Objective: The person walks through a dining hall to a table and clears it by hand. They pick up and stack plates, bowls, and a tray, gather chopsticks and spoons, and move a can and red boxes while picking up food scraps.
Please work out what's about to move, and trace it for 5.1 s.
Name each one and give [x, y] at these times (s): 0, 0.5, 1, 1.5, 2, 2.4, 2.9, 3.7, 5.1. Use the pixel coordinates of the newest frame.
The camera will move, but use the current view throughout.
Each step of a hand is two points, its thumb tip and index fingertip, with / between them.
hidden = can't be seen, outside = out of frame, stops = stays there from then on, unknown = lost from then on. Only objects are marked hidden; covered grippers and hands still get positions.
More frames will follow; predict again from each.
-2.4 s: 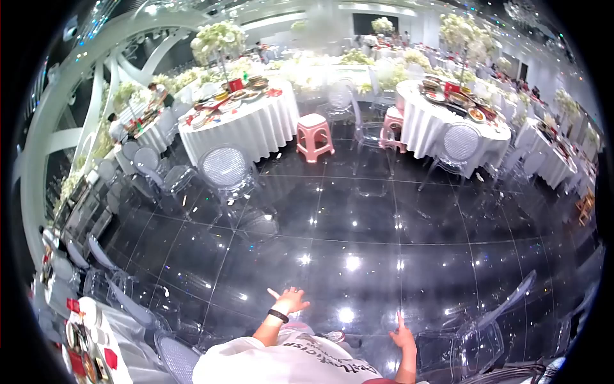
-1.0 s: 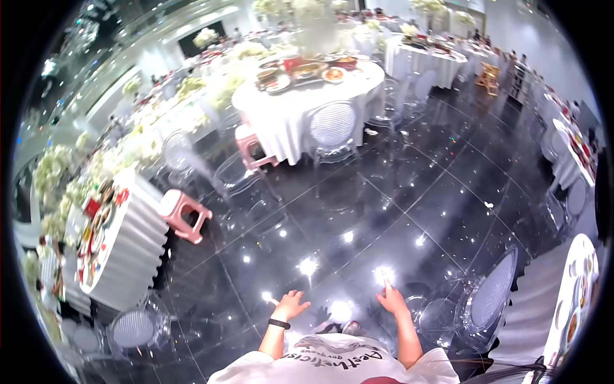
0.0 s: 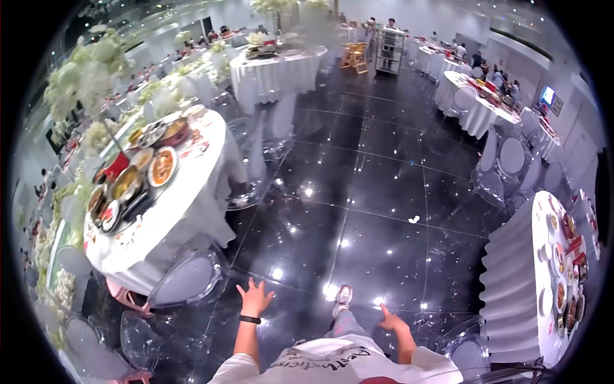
left hand: [273, 294]/[263, 283] [297, 211]/[285, 211] [296, 126]/[291, 125] [305, 72]/[301, 69] [298, 64]/[294, 64] [288, 58]/[285, 58] [273, 57]/[269, 58] [258, 56]/[255, 57] [332, 39]/[333, 38]
right hand: [378, 325]/[383, 302] [375, 208]/[373, 192] [347, 137]/[346, 128] [357, 117]/[358, 112] [321, 79]/[318, 75] [312, 71]/[309, 68] [308, 78]/[308, 79] [286, 73]/[286, 75] [347, 20]/[345, 20]

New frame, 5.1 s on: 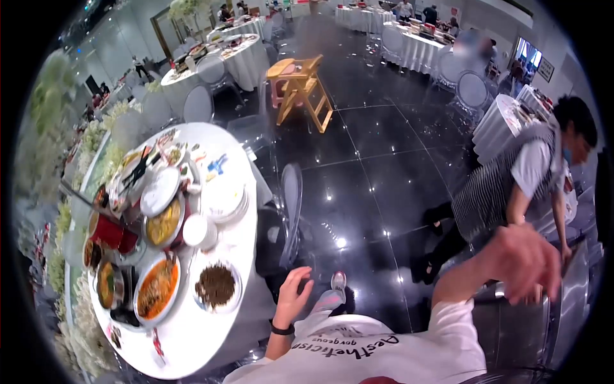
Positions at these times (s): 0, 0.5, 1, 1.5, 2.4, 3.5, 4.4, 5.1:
left hand: [313, 283]/[310, 271] [353, 105]/[353, 97] [339, 71]/[335, 70] [334, 30]/[332, 29] [326, 22]/[322, 21] [318, 11]/[317, 10] [299, 16]/[297, 16] [273, 18]/[271, 18]
right hand: [555, 284]/[550, 292] [448, 27]/[449, 32] [391, 14]/[390, 18] [387, 72]/[387, 73] [351, 34]/[350, 35] [335, 18]/[335, 19] [314, 17]/[314, 18] [282, 21]/[282, 22]

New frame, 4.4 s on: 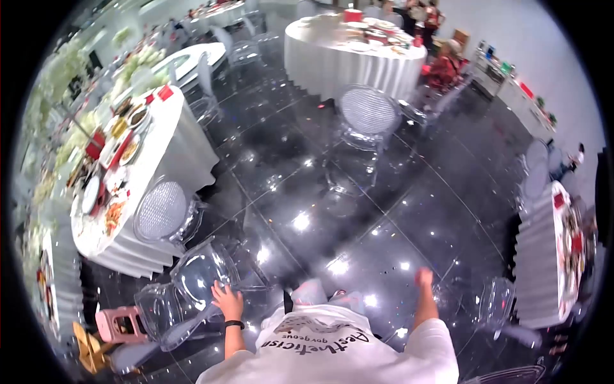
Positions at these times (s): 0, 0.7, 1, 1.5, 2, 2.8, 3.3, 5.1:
left hand: [239, 295]/[227, 287] [237, 144]/[230, 141] [234, 92]/[231, 89] [240, 127]/[238, 132] [211, 29]/[210, 29] [184, 55]/[184, 58] [198, 27]/[199, 27] [214, 27]/[214, 28]
right hand: [419, 270]/[416, 273] [332, 148]/[333, 151] [323, 131]/[324, 133] [285, 68]/[284, 70] [257, 49]/[256, 50] [206, 28]/[205, 27] [208, 23]/[209, 21] [230, 16]/[230, 17]

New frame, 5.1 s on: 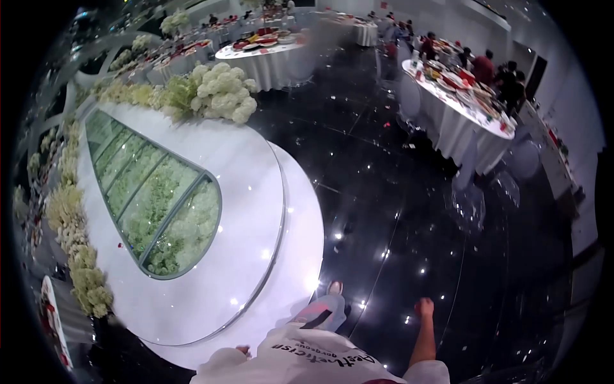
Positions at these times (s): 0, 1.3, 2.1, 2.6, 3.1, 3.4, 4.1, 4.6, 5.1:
left hand: [253, 340]/[253, 343] [321, 104]/[319, 108] [332, 60]/[331, 61] [346, 50]/[344, 51] [349, 39]/[349, 41] [350, 42]/[349, 43] [356, 22]/[355, 21] stops
right hand: [421, 299]/[419, 300] [365, 72]/[363, 74] [356, 44]/[355, 45] [373, 52]/[372, 52] [377, 51]/[377, 51] [376, 38]/[375, 38] [374, 38]/[374, 37] [364, 26]/[364, 26] [358, 22]/[359, 23]

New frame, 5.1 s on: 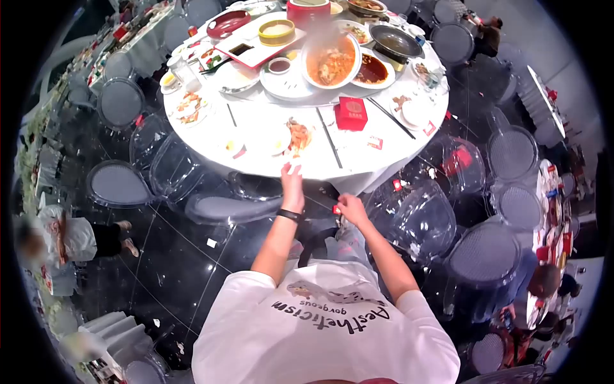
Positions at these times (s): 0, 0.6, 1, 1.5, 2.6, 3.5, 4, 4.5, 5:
large white plate with scraps: [237, 76] [237, 76] [237, 76] [237, 76] [237, 76] [226, 88] [290, 52] [324, 20] [237, 55]
bunch of black chopsticks: [328, 136] [327, 119] [384, 108] [380, 107] [404, 119] [429, 131] [431, 132] [434, 140] [412, 110]
left hand: [297, 166]/[291, 162] [268, 153]/[261, 157] [264, 147]/[256, 152] [265, 157]/[253, 160] [244, 108]/[240, 107] [217, 106]/[214, 103] [269, 62]/[267, 59] [311, 31]/[311, 24] [238, 71]/[234, 69]
right hand: [337, 203]/[339, 199] [336, 127]/[337, 124] [391, 119]/[393, 109] [384, 113]/[385, 107] [405, 105]/[402, 106] [425, 119]/[420, 120] [424, 121]/[419, 122] [431, 127]/[426, 129] [405, 103]/[401, 106]

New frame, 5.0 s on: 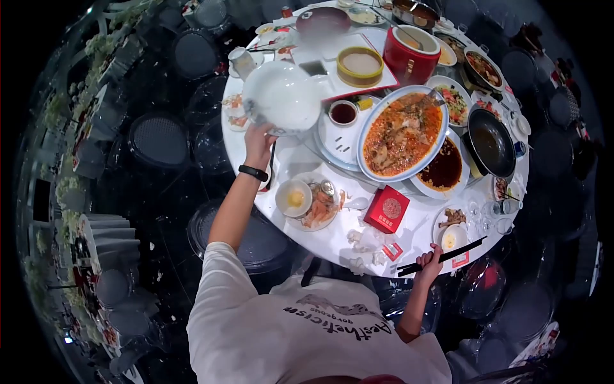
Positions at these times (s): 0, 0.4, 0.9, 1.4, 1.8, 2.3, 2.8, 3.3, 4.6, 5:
large white plate with scraps: [282, 98] [281, 106] [292, 107] stops
small white bowl with orange scraps: [265, 179] [265, 179] [265, 179] [254, 174] [247, 167] [215, 133] [267, 117] [366, 125] [242, 136] [242, 136]
small white bowl with yellow residue: [294, 198] [294, 198] [294, 198] [293, 195] [293, 178] [323, 141] [391, 113] [372, 183] [239, 138] [239, 138]
bunch of black chopsticks: [441, 257] [384, 273] [325, 236] [312, 202] [311, 198] [337, 175] [410, 160] [380, 218] [293, 104] [294, 103]
left hand: [271, 125]/[269, 119] [276, 124]/[272, 120] [283, 127]/[285, 129] [243, 173]/[245, 166] [234, 168]/[244, 158] [207, 133]/[217, 123] [254, 121]/[263, 103] [350, 121]/[361, 123] [240, 116]/[243, 114] [254, 97]/[257, 97]
right hand: [440, 248]/[433, 248] [393, 258]/[387, 257] [315, 234]/[310, 236] [302, 204]/[301, 214] [301, 193]/[300, 196] [331, 164]/[336, 166] [404, 135]/[406, 130] [375, 206]/[379, 204] [290, 106]/[297, 103] [264, 143]/[270, 141]

